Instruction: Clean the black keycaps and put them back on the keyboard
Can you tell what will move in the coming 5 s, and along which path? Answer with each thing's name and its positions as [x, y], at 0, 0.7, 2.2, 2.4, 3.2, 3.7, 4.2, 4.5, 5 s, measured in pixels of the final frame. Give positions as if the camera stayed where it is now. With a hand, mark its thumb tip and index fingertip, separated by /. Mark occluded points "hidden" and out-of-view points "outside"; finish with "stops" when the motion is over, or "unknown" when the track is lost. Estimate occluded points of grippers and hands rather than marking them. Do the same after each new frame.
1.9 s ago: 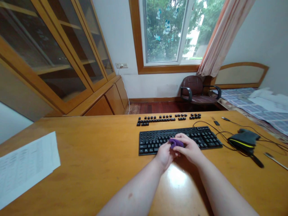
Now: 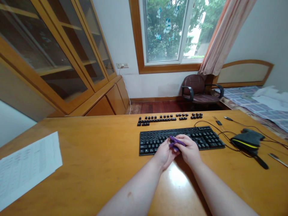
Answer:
purple cleaning cloth: [176, 142] [178, 139] [177, 145] [178, 146] [179, 138] [177, 141] [182, 141] [184, 143] [184, 142]
left hand: [173, 139]/[174, 140] [174, 139]/[175, 139] [176, 142]/[175, 143] [176, 142]/[175, 144] [174, 140]/[174, 142] [178, 143]/[179, 142] [176, 143]/[176, 146] [175, 143]/[175, 147] [173, 141]/[174, 147]
right hand: [175, 143]/[173, 142] [177, 139]/[174, 137] [177, 144]/[170, 139] [176, 144]/[171, 138] [181, 136]/[178, 133] [176, 139]/[173, 138] [185, 135]/[182, 135] [179, 143]/[175, 137] [176, 142]/[175, 139]

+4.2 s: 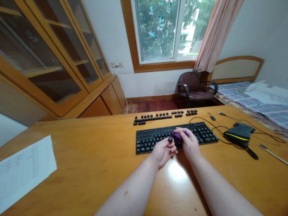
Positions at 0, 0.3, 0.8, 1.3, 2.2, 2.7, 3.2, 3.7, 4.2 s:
black keycap: [170, 140] [170, 141] [169, 136] [155, 132] [154, 136] [154, 137] [153, 137] [153, 138] hidden
left hand: [171, 140]/[171, 143] [170, 140]/[170, 144] [169, 138]/[170, 144] [185, 181]/[178, 174] [184, 178]/[177, 172] stops
right hand: [180, 132]/[177, 132] [174, 140]/[170, 135] [171, 139]/[170, 136] [156, 134]/[154, 131] [155, 137]/[153, 137] [155, 137]/[153, 137] [155, 138]/[152, 138] [153, 138]/[153, 139] [154, 130]/[152, 130]

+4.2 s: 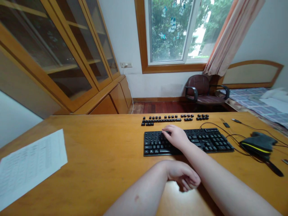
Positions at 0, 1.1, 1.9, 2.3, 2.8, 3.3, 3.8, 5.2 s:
purple cleaning cloth: hidden hidden [190, 146] [190, 146] [189, 142] [188, 141] [187, 139] [188, 158]
black keycap: [153, 124] [158, 123] [182, 143] [182, 143] [178, 141] [178, 142] [179, 142] [182, 147]
left hand: [196, 187]/[187, 179] [193, 170]/[187, 171] [180, 141]/[182, 146] [181, 141]/[182, 145] [178, 142]/[177, 144] [178, 141]/[177, 145] [178, 142]/[177, 145] [185, 146]/[187, 145]
right hand: [163, 132]/[161, 131] [159, 125]/[158, 123] [184, 145]/[183, 142] [184, 145]/[182, 142] [193, 140]/[191, 133] unknown

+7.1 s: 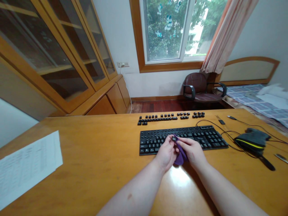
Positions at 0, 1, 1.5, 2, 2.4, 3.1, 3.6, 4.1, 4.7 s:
purple cleaning cloth: [180, 154] [179, 155] [178, 154] [177, 153] [177, 149] [180, 148] [183, 153] [188, 153] [183, 145]
black keycap: [174, 139] [175, 141] [175, 140] [175, 140] [176, 142] [178, 143] [177, 142] [183, 134] [157, 135]
left hand: [175, 139]/[174, 137] [179, 143]/[178, 140] [177, 142]/[177, 139] [175, 142]/[179, 140] [178, 143]/[181, 141] [179, 144]/[182, 144] [178, 143]/[178, 145] [189, 165]/[186, 165] [194, 195]/[185, 187]
right hand: [178, 142]/[175, 138] [178, 143]/[177, 141] [179, 141]/[177, 140] [176, 143]/[175, 138] [177, 142]/[177, 143] [187, 137]/[186, 139] [181, 146]/[178, 138] [183, 137]/[182, 131] [156, 137]/[155, 134]

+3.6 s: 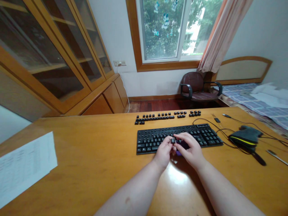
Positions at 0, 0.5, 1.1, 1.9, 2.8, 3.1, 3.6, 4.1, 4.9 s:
purple cleaning cloth: [179, 151] [184, 151] [179, 143] [174, 136] stops
black keycap: [173, 141] [179, 133] [154, 134] [152, 136] stops
left hand: [174, 142]/[175, 144] [185, 163]/[183, 163] [190, 192]/[181, 184] [189, 192]/[183, 187] [190, 192]/[184, 188] [191, 193]/[185, 189] [191, 192]/[184, 188] [191, 192]/[186, 190] [191, 191]/[187, 190]
right hand: [177, 145]/[174, 137] [179, 136]/[178, 130] [153, 136]/[152, 133] [152, 137]/[151, 136] stops

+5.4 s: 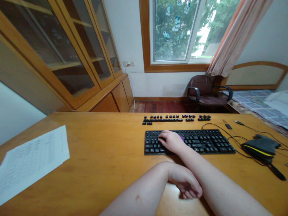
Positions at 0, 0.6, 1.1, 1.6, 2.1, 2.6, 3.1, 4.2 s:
purple cleaning cloth: [182, 139] [182, 139] [182, 139] [177, 131] [173, 125] [170, 124] [177, 134] [189, 146]
black keycap: [151, 123] [151, 123] [151, 123] [151, 123] [151, 123] [151, 123] [170, 124] [180, 142]
left hand: [201, 198]/[195, 196] [201, 197]/[196, 198] [201, 197]/[197, 199] [201, 197]/[195, 195] [196, 194]/[193, 197] [179, 163]/[179, 165] [168, 138]/[173, 148] [181, 142]/[182, 146]
right hand: [160, 139]/[159, 138] [160, 139]/[159, 138] [159, 138]/[159, 139] [166, 130]/[164, 130] [154, 124]/[151, 121] [152, 126]/[151, 124] [170, 126]/[172, 123] [191, 139]/[189, 134]

